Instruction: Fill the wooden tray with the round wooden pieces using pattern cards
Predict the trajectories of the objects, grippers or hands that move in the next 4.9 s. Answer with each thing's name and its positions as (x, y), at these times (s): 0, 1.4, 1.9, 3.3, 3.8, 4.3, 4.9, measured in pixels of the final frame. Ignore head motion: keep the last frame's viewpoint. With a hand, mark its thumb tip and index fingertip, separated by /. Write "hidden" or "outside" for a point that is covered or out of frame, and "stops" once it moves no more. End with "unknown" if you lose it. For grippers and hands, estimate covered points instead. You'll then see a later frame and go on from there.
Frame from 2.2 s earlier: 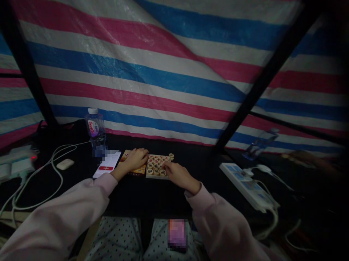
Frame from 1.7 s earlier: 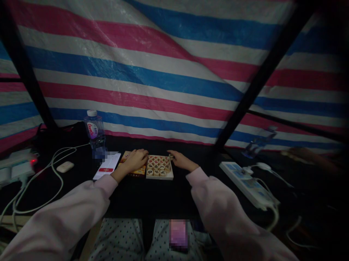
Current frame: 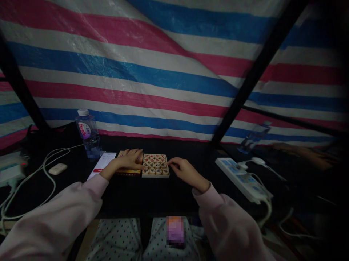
yellow and red printed box lid: (129, 163) (156, 165) stops
left hand: (145, 168)/(144, 151) (169, 183)/(169, 156) (178, 178)/(174, 163) (129, 206)/(121, 215) unknown
right hand: (172, 165)/(167, 165) (184, 156)/(181, 156) (181, 151)/(178, 151) outside unknown

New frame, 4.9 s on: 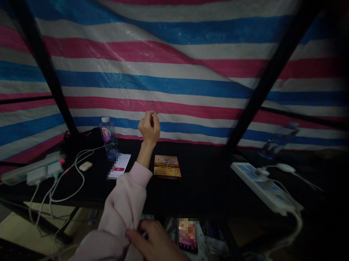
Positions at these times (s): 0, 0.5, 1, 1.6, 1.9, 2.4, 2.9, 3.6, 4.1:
yellow and red printed box lid: (167, 167) (167, 167) (168, 167) (169, 165) (167, 156) (142, 158) (146, 163) stops
left hand: (154, 114)/(157, 115) (148, 107)/(149, 107) (172, 169)/(171, 154) (173, 180)/(173, 155) (170, 170)/(169, 147) (142, 171)/(147, 148) (149, 175)/(152, 151) (150, 153)/(141, 146) (153, 149)/(146, 143)
right hand: (126, 233)/(131, 238) outside/(103, 247) unknown

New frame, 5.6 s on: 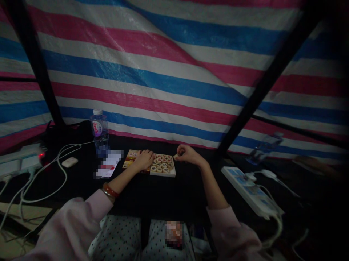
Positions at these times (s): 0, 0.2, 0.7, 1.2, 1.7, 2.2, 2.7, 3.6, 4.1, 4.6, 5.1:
round wooden chess piece: (166, 170) (166, 170) (166, 170) (166, 170) (166, 170) (166, 169) (165, 169) (167, 160) (181, 153) (179, 157) (179, 159)
right hand: (176, 160)/(177, 155) (178, 158)/(177, 154) (174, 160)/(172, 157) (173, 160)/(172, 155) (165, 172)/(166, 168) (163, 173)/(166, 168) (164, 173)/(166, 168) (165, 161)/(162, 156) (180, 153)/(178, 150) (181, 160)/(177, 157) (180, 160)/(179, 158)

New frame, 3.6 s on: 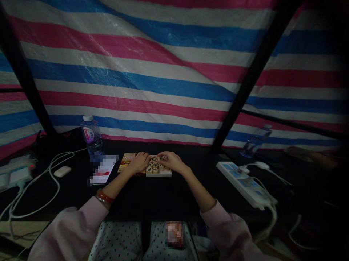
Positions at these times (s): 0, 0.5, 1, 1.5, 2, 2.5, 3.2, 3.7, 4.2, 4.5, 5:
round wooden chess piece: (162, 160) (175, 152) (174, 156) stops
round wooden chess piece: (155, 171) (155, 171) (155, 171) (155, 171) (155, 171) (155, 170) (156, 168) (164, 154) (180, 158) stops
right hand: (160, 161)/(157, 157) (175, 152)/(172, 149) (176, 159)/(172, 156) (176, 159)/(174, 157) (167, 156)/(165, 151) (154, 171)/(157, 169) (155, 171)/(154, 166) (164, 154)/(164, 148) (180, 159)/(179, 156) (180, 161)/(180, 155) (185, 158)/(181, 151)

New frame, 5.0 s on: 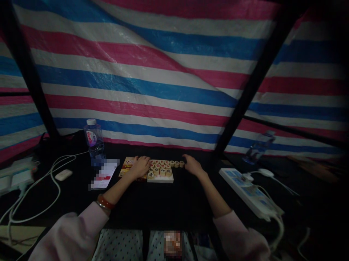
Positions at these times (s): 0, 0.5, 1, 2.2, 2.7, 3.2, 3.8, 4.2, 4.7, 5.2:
round wooden chess piece: (151, 175) (151, 173) (149, 172) (185, 163) (189, 160) (186, 163) stops
right hand: (187, 164)/(182, 156) (153, 173)/(154, 173) (152, 177)/(151, 175) (186, 167)/(183, 163) (190, 166)/(186, 163) (187, 165)/(185, 160) (184, 157)/(185, 162) (186, 158)/(185, 161) (183, 151)/(181, 156) (181, 153)/(179, 161)

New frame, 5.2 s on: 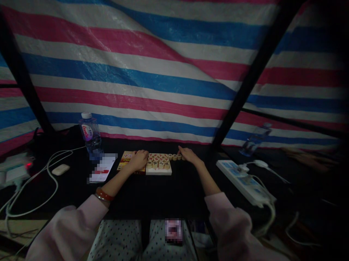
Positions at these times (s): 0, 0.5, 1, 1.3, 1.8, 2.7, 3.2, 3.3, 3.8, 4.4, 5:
round wooden chess piece: (167, 164) (167, 164) (167, 163) (173, 156) (173, 160) (171, 161) (171, 161) (171, 161) (171, 161) (171, 161) hidden
round wooden chess piece: (161, 163) (161, 163) (161, 163) (161, 163) (161, 163) (161, 163) (161, 162) (161, 163) (177, 159) (177, 161) hidden
right hand: (179, 146)/(177, 155) (169, 153)/(171, 154) (168, 168)/(165, 163) (169, 162)/(169, 156) (173, 163)/(174, 156) (170, 162)/(169, 157) (160, 167)/(161, 163) (161, 166)/(162, 163) (177, 162)/(179, 160) (178, 163)/(179, 161) (168, 162)/(166, 158)

